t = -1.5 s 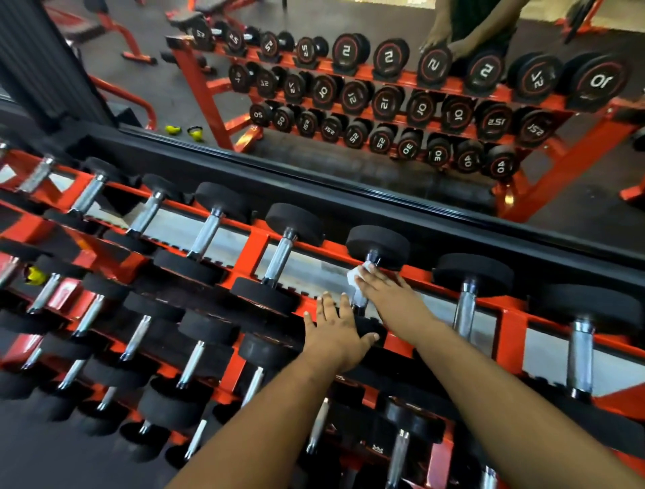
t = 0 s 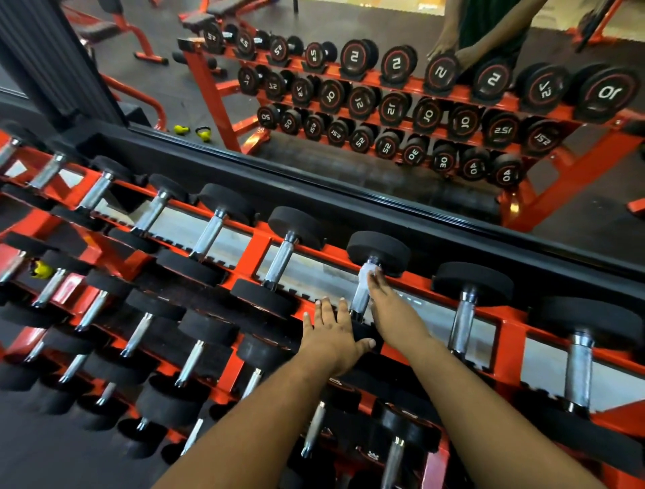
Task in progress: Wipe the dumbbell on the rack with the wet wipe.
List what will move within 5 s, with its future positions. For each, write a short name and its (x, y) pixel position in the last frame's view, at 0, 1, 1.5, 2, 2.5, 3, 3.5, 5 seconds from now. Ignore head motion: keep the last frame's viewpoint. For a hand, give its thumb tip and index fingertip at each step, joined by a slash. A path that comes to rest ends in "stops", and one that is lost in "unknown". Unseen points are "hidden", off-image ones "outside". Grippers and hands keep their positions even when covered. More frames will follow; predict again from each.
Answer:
white wet wipe: (367, 273) (377, 274) (379, 271) (378, 279) (377, 283) (358, 288) (371, 303) (359, 294)
right hand: (376, 303)/(370, 269) (358, 284)/(362, 273) (368, 277)/(370, 265) (366, 276)/(366, 273) (366, 277)/(367, 276) (355, 278)/(351, 284) (363, 294)/(358, 291) (354, 293)/(352, 290)

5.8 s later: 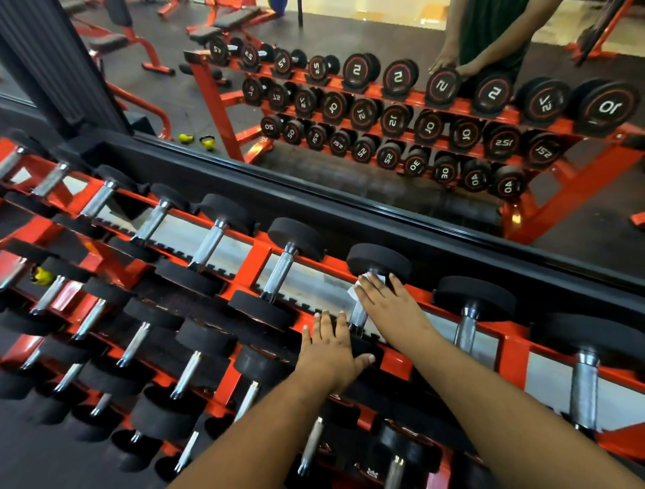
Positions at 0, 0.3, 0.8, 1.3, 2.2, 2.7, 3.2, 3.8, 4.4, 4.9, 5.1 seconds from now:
white wet wipe: (359, 289) (357, 295) (354, 305) (354, 314) (362, 285) (361, 294) (365, 309) (364, 302) (367, 285) (353, 315) (362, 324)
right hand: (377, 307)/(357, 278) (369, 310)/(350, 296) (373, 321)/(345, 297) (379, 334)/(347, 317) (384, 313)/(364, 280) (372, 317)/(364, 290) (363, 314)/(357, 307) (363, 289)/(358, 292) (381, 313)/(368, 280) (367, 327)/(353, 318) (372, 335)/(355, 322)

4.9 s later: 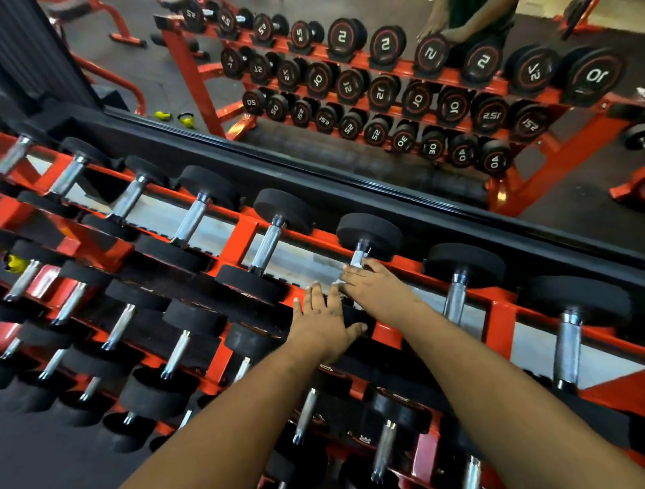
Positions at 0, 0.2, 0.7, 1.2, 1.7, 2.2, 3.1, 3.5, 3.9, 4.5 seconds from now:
white wet wipe: (344, 285) (353, 294) (474, 314) (461, 328) (468, 311) (453, 312) (452, 292) (452, 291) (457, 288) (460, 320)
left hand: (362, 319)/(331, 279) (363, 319)/(330, 278) (462, 368)/(414, 313) (479, 366)/(427, 318) stops
right hand: (358, 297)/(344, 288) (363, 303)/(346, 292) (495, 330)/(471, 309) (481, 346)/(461, 321) (489, 327)/(469, 303) (482, 325)/(447, 305) (477, 319)/(456, 279) (481, 320)/(456, 280) (469, 321)/(460, 282) (466, 332)/(452, 313)

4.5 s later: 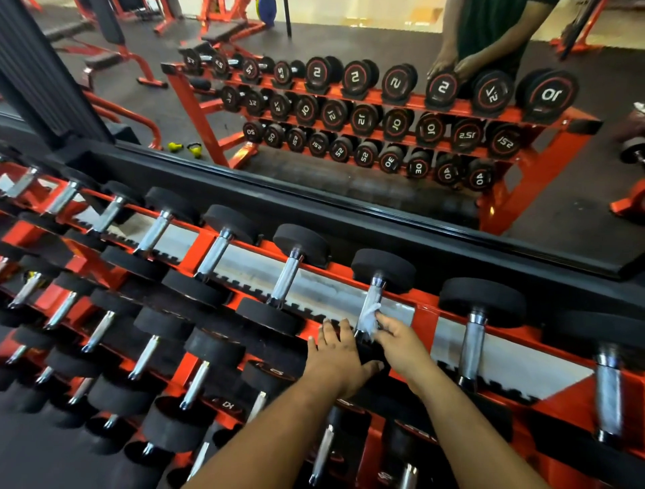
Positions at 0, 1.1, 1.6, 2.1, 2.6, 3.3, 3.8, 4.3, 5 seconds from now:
white wet wipe: (370, 319) (381, 291) (375, 295) (368, 307) (378, 317) (361, 309) (362, 303) (362, 319) (370, 316)
right hand: (373, 330)/(364, 313) (367, 290)/(367, 290) (367, 279)/(367, 287) (366, 292)/(363, 293) (371, 315)/(369, 307) (375, 321)/(354, 297) (368, 330)/(353, 322) (382, 340)/(354, 323) (376, 337)/(352, 321)

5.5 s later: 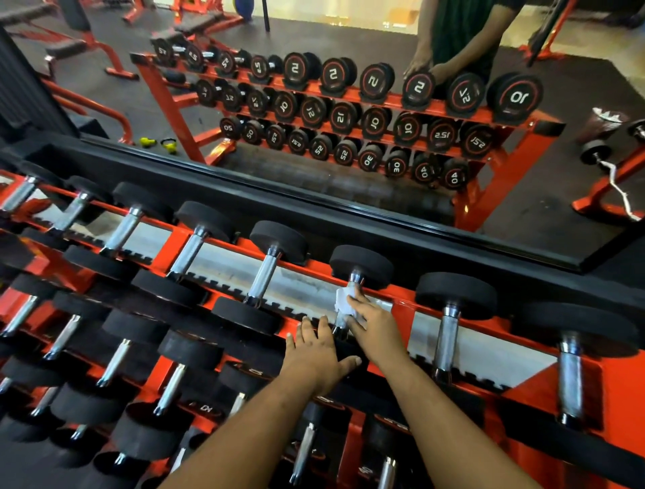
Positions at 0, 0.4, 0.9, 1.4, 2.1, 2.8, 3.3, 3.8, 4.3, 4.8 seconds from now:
white wet wipe: (346, 302) (355, 292) (345, 301) (361, 323) (387, 440) outside outside outside outside outside
left hand: (358, 354)/(319, 312) (358, 354)/(319, 313) (358, 354)/(319, 312) (360, 356)/(320, 313) (374, 447)/(372, 430) outside outside outside outside outside
right hand: (348, 316)/(349, 292) (351, 298)/(349, 290) (350, 281)/(342, 293) (363, 320)/(361, 312) (395, 427)/(389, 415) outside outside outside outside outside

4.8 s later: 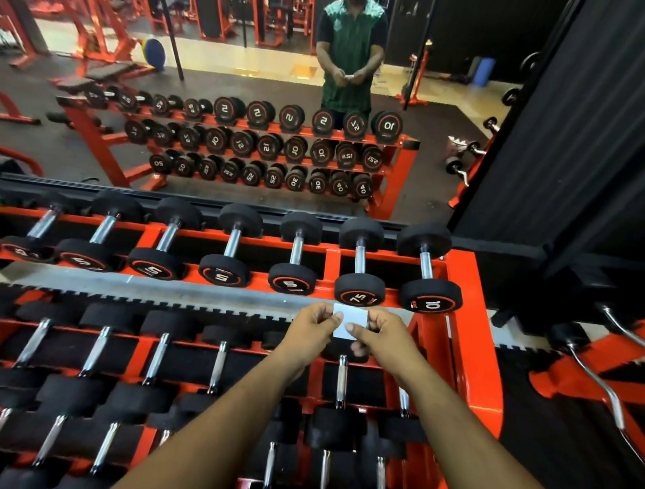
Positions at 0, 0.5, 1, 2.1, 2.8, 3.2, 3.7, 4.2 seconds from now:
white wet wipe: (350, 322) (394, 309) (397, 312) (381, 300) (389, 268) (361, 248) (356, 251) (357, 266)
left hand: (341, 313)/(338, 323) (396, 304)/(388, 311) (390, 300)/(394, 312) (373, 295)/(368, 310) (382, 280)/(352, 265) (376, 280)/(341, 261) stops
right hand: (347, 325)/(347, 321) (398, 304)/(393, 305) (402, 297)/(399, 305) (388, 299)/(381, 294) (394, 268)/(388, 261) (370, 254)/(359, 245) (376, 263)/(354, 249) (371, 276)/(352, 266)

